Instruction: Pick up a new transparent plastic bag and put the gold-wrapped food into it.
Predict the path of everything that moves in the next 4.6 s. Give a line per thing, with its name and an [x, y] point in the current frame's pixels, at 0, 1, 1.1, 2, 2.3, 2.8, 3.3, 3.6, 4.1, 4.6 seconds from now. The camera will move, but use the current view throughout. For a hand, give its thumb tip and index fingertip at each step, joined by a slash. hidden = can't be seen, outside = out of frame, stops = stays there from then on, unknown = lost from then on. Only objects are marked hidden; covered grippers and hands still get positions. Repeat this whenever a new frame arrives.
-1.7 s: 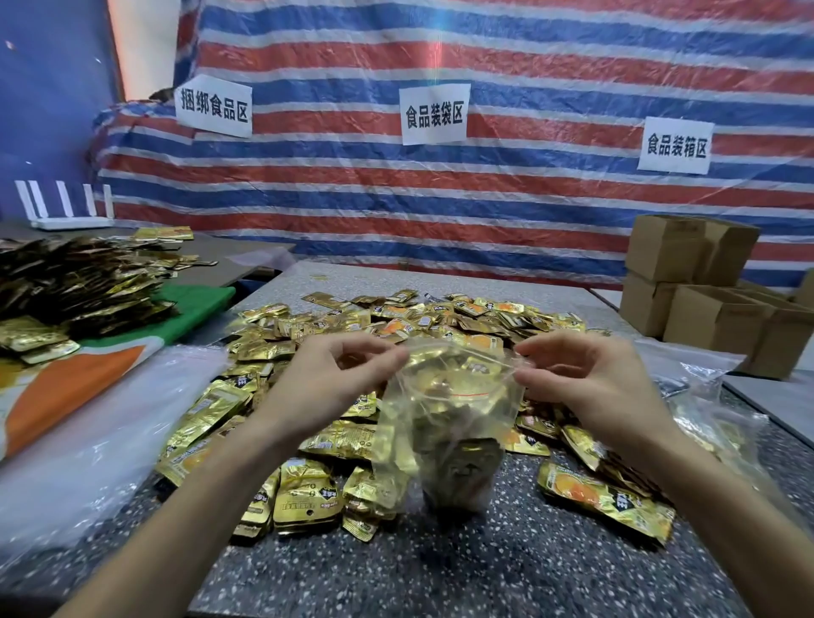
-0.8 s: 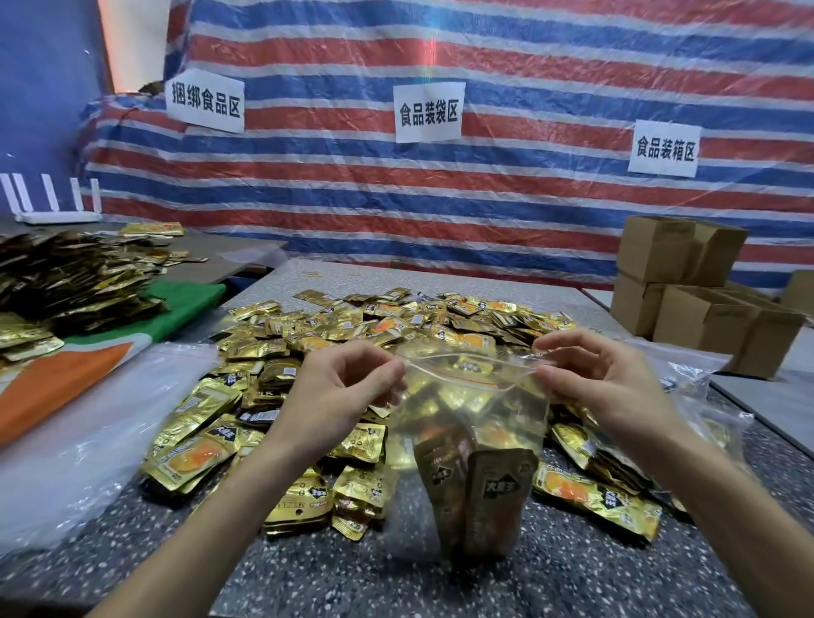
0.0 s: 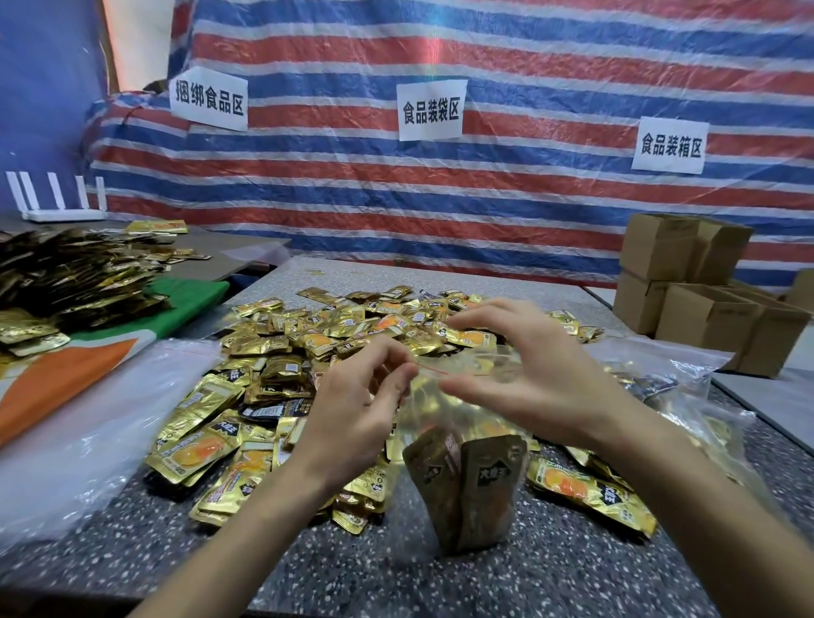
clear zip bag of gold packets: [460, 461] [454, 482] [456, 481] [461, 454] [461, 454] [467, 456] [474, 464] [469, 465] [486, 463] [491, 456]
left hand: [415, 367]/[418, 378] [418, 371]/[423, 387] [421, 370]/[428, 386] [385, 356]/[395, 374] [379, 358]/[389, 373] [372, 356]/[382, 371] [395, 364]/[396, 375] [377, 360]/[389, 365] [412, 373]/[417, 361] [429, 359]/[432, 358]
right hand: [431, 382]/[436, 331] [418, 381]/[425, 381] [424, 378]/[430, 379] [496, 375]/[502, 382] [519, 381]/[528, 385] [537, 388]/[539, 390] [538, 400]/[537, 409] [532, 389]/[532, 398] [505, 403]/[514, 404] [475, 519]/[476, 508]

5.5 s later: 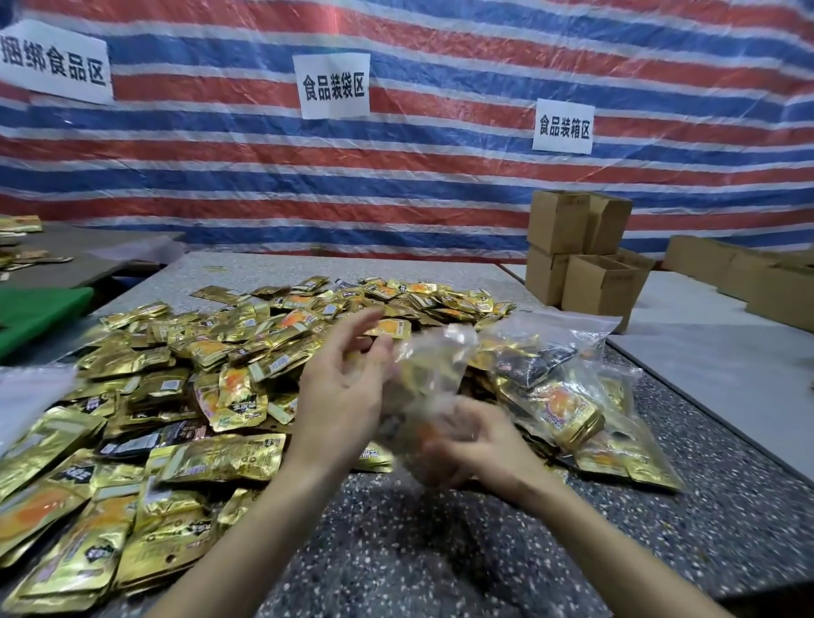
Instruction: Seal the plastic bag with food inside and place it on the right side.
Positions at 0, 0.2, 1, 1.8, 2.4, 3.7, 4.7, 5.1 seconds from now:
clear zip bag of gold packets: [422, 401] [512, 291] [469, 370] stops
clear zip bag: hidden hidden hidden hidden [12, 379] [287, 555] [211, 520] [207, 545]
bundle of gold snack packets: [373, 456] [373, 456] [373, 456] [373, 456] [373, 456] [373, 456] [373, 456] [344, 445]
left hand: [386, 336]/[394, 311] [407, 339]/[418, 318] [91, 423]/[101, 406] outside [74, 464]/[77, 463] [254, 605]/[279, 604] [207, 445]/[187, 456] [217, 466]/[209, 476]
right hand: [421, 441]/[426, 419] [486, 304]/[482, 311] [324, 427]/[320, 439] [310, 453]/[306, 464] [322, 430]/[298, 465] [344, 526]/[344, 542] [303, 400]/[316, 463] [330, 464]/[330, 428]

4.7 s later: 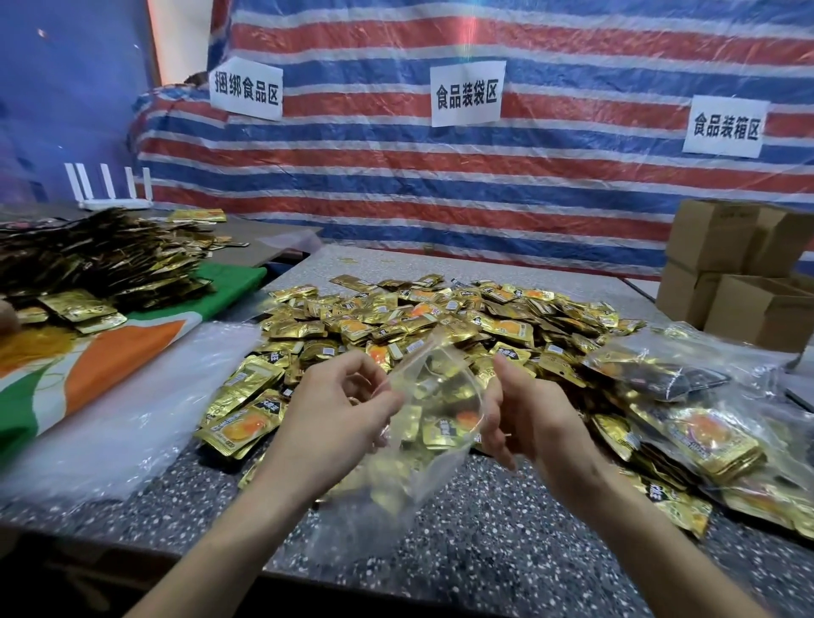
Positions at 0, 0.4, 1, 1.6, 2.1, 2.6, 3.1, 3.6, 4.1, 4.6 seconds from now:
clear zip bag: [401, 452] [394, 472] [405, 464] [438, 459] [479, 441] [491, 439] [517, 462] [519, 447] [495, 443] [495, 454]
bundle of gold snack packets: [450, 431] [467, 429] [528, 383] [492, 418] [478, 496] [492, 498] [500, 502] [508, 511] [493, 492] [481, 492]
bundle of gold snack packets: [375, 419] [375, 419] [375, 419] [375, 419] [375, 419] [375, 419] [365, 416] [408, 399] [444, 359] [489, 421]
left hand: [398, 396]/[387, 400] [400, 414]/[397, 420] [408, 415]/[410, 427] [418, 461]/[422, 428] [432, 389]/[437, 390] [413, 330]/[418, 346] [447, 475]/[386, 431] [395, 388]/[395, 408] [440, 344]/[439, 349] [536, 358]/[475, 364]
right hand: [477, 373]/[481, 428] [456, 442]/[457, 411] [528, 398]/[511, 371] [482, 461]/[476, 422] [545, 426]/[522, 369] [562, 388]/[554, 380] [554, 408]/[519, 374] [567, 398]/[524, 346] [534, 395]/[509, 331] [529, 416]/[487, 335]

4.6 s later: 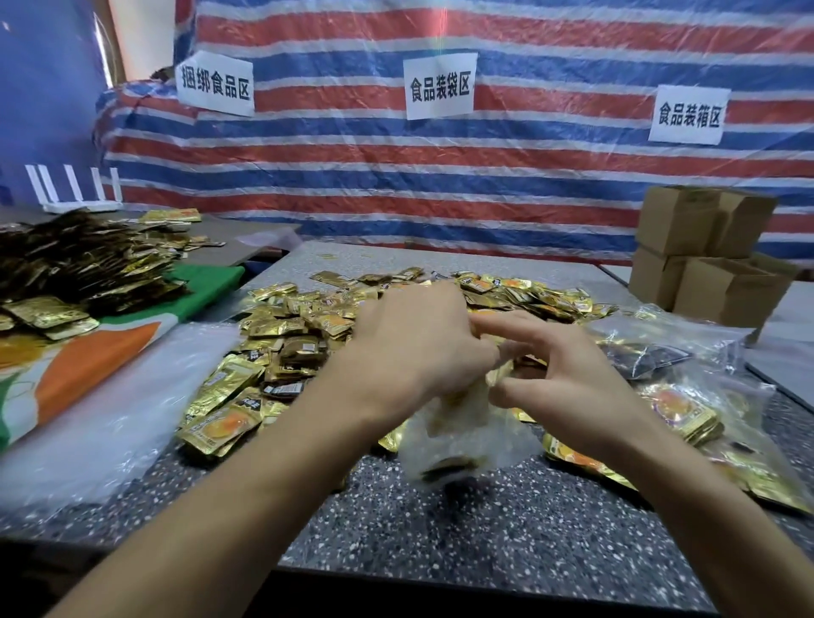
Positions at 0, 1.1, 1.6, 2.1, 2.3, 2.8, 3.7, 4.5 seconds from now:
clear zip bag: [464, 433] [471, 405] [469, 440] [476, 451] [469, 458] [464, 460] [459, 438] [453, 432]
bundle of gold snack packets: [450, 469] [455, 465] [448, 498] [455, 501] [452, 503] [452, 505] [436, 486] [432, 479]
bundle of gold snack packets: [455, 401] [455, 423] [446, 438] [460, 441] [455, 440] [449, 442] [436, 429] [438, 421]
left hand: [501, 341]/[443, 349] [392, 340]/[392, 339] [398, 347]/[387, 328] [435, 352]/[428, 338] [429, 360]/[412, 342] [423, 357]/[421, 342] [391, 344]/[365, 338] [364, 337]/[336, 335]
right hand: [496, 396]/[453, 321] [546, 341]/[542, 307] [544, 361]/[539, 345] [427, 355]/[429, 350] [428, 365]/[432, 367] [429, 361]/[432, 366] [493, 359]/[505, 369] [525, 361]/[542, 369]

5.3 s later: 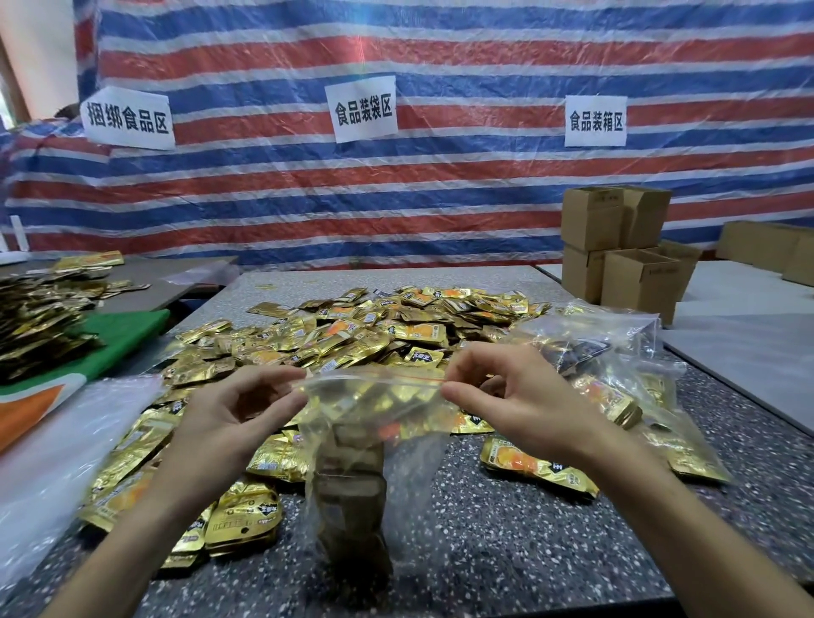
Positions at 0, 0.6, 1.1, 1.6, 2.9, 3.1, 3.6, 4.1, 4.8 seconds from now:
clear zip bag: [375, 465] [369, 469] [360, 476] [349, 494] [356, 499] [357, 500] [355, 491] [349, 483] [359, 474]
bundle of gold snack packets: [350, 520] [347, 527] [347, 525] [341, 533] [340, 541] [340, 542] [338, 538] [338, 534] [341, 530]
bundle of gold snack packets: [350, 455] [342, 467] [339, 470] [331, 480] [328, 494] [328, 495] [327, 489] [324, 481] [327, 475]
left hand: [301, 400]/[310, 378] [299, 391]/[310, 392] [285, 400]/[293, 390] [294, 409]/[300, 398] [298, 420]/[305, 414] [296, 420]/[306, 415] [292, 414]/[291, 413] [277, 406]/[278, 401] [268, 400]/[273, 389]
right hand: [439, 389]/[443, 397] [407, 421]/[400, 410] [404, 400]/[407, 399] [291, 395]/[298, 392] [300, 422]/[309, 417] [300, 419]/[307, 417] [312, 411]/[318, 415] [369, 401]/[384, 409] [433, 395]/[440, 407]

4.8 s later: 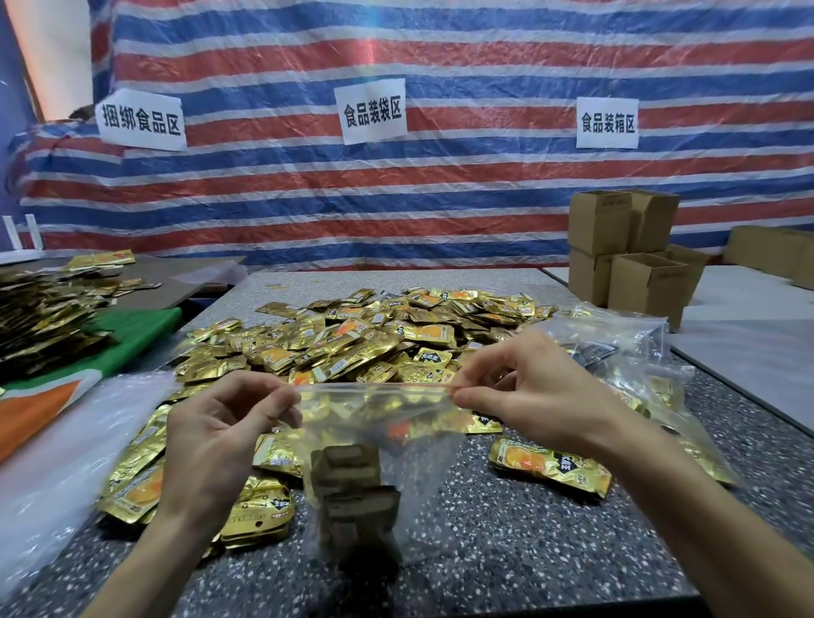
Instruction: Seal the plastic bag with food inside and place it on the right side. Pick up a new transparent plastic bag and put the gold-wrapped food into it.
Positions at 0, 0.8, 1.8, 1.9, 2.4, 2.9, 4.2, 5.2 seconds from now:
clear zip bag: [375, 469] [386, 467] [597, 313] [573, 313] stops
bundle of gold snack packets: [359, 522] [364, 524] [569, 319] [562, 314] stops
bundle of gold snack packets: [345, 469] [355, 474] [569, 314] [562, 310] stops
empty clear zip bag: hidden hidden hidden hidden hidden hidden [315, 485] [368, 477]
left hand: [289, 395]/[293, 384] [319, 390]/[325, 389] [449, 333]/[462, 325] [431, 342]/[444, 340] [235, 402]/[238, 397] [84, 498]/[84, 500] [282, 446]/[353, 520] [362, 482]/[344, 514]
right hand: [448, 393]/[454, 405] [391, 580]/[378, 496] [513, 318]/[513, 328] [472, 355]/[467, 362] [346, 426]/[342, 432] [358, 474]/[353, 462] [346, 506]/[341, 476] [375, 473]/[387, 484]

